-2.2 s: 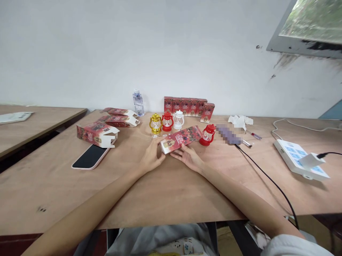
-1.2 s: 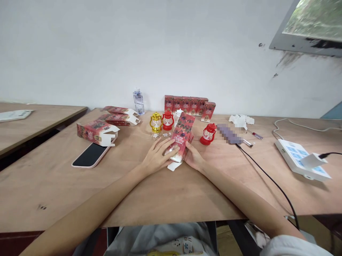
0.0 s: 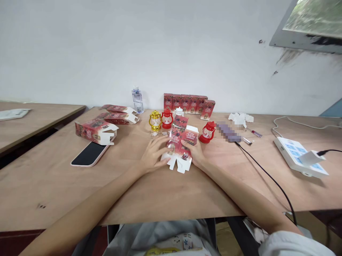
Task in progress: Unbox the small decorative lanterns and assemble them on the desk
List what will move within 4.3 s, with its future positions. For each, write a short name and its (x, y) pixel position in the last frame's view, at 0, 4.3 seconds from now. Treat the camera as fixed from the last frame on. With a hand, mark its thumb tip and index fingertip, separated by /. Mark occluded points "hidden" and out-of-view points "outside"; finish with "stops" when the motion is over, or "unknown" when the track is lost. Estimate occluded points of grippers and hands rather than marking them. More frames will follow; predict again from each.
red printed lantern carton: (181, 142) (90, 114)

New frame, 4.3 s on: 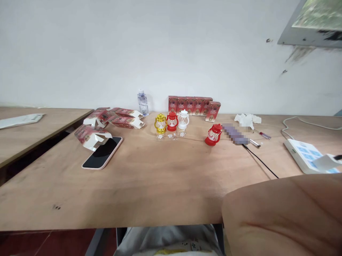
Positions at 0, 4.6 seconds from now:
small red lantern: (214, 135) (206, 146)

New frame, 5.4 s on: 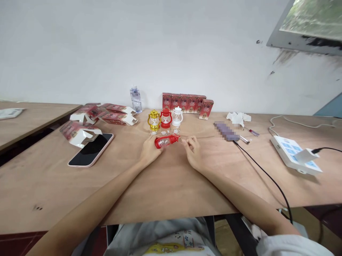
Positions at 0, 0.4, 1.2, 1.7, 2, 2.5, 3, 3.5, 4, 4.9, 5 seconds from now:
small red lantern: (166, 141) (173, 147) (159, 138) (158, 142) stops
left hand: (161, 147)/(162, 141) (174, 154)/(167, 145) (156, 136)/(149, 134) (165, 144)/(163, 136) (166, 146)/(166, 140) (167, 148)/(167, 141) (163, 146)/(165, 138) stops
right hand: (183, 140)/(185, 148) (186, 137)/(184, 140) (188, 129)/(187, 132) (169, 144)/(168, 142) (163, 149)/(162, 151) (164, 150)/(163, 151) (172, 143)/(171, 145) (188, 130)/(186, 129) (168, 145)/(166, 145) (171, 143)/(169, 145) (178, 134)/(177, 136)

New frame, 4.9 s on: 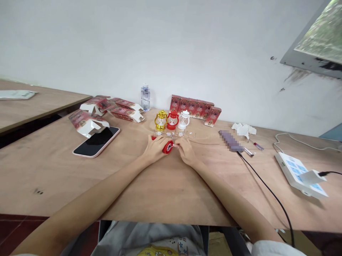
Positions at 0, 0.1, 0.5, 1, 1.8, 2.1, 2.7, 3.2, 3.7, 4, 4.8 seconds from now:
small red lantern: (164, 145) (163, 145) (164, 145) (165, 147) (165, 148) (165, 148) (163, 145) (162, 142) (163, 136) (167, 138) (159, 138)
left hand: (169, 148)/(171, 142) (168, 148)/(171, 141) (168, 149)/(171, 141) (172, 152)/(174, 145) (172, 152)/(174, 145) (172, 151)/(174, 145) (172, 149)/(172, 141) (168, 145)/(168, 137) (172, 145)/(180, 143) (172, 146)/(182, 147) (164, 141)/(169, 135)
right hand: (176, 145)/(174, 146) (184, 137)/(183, 139) (195, 132)/(196, 135) (171, 151)/(170, 152) (171, 151)/(170, 152) (171, 151)/(171, 152) (172, 150)/(171, 151) (177, 148)/(173, 148) (172, 146)/(172, 147) (172, 145)/(171, 145) (174, 159)/(175, 159)

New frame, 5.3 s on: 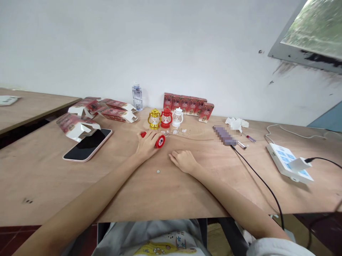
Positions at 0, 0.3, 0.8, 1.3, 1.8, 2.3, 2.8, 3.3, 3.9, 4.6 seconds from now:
small red lantern: (154, 139) (155, 139) (153, 139) (154, 139) (154, 140) (154, 140) (154, 138) (154, 139) (160, 140) (193, 118)
left hand: (160, 142)/(163, 135) (160, 142)/(162, 135) (159, 142)/(161, 135) (159, 142)/(162, 135) (159, 142)/(162, 135) (159, 141)/(162, 135) (159, 141)/(160, 134) (159, 142)/(161, 134) (163, 145)/(171, 142) (165, 150)/(175, 145)
right hand: (170, 156)/(174, 158) (171, 155)/(174, 158) (170, 156)/(173, 158) (169, 158)/(173, 159) (163, 162)/(169, 164) (156, 177)/(158, 170) (186, 129)/(185, 133) (185, 125)/(185, 126) (182, 119)/(182, 125) (194, 112)/(197, 110)

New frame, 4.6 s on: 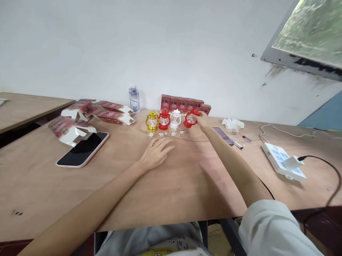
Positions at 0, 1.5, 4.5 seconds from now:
red printed lantern carton: (204, 111) (204, 111) (164, 144)
left hand: (164, 152)/(174, 147) (166, 151)/(169, 144) (153, 145)/(155, 142)
right hand: (192, 113)/(195, 111) (183, 131)/(183, 132) unknown

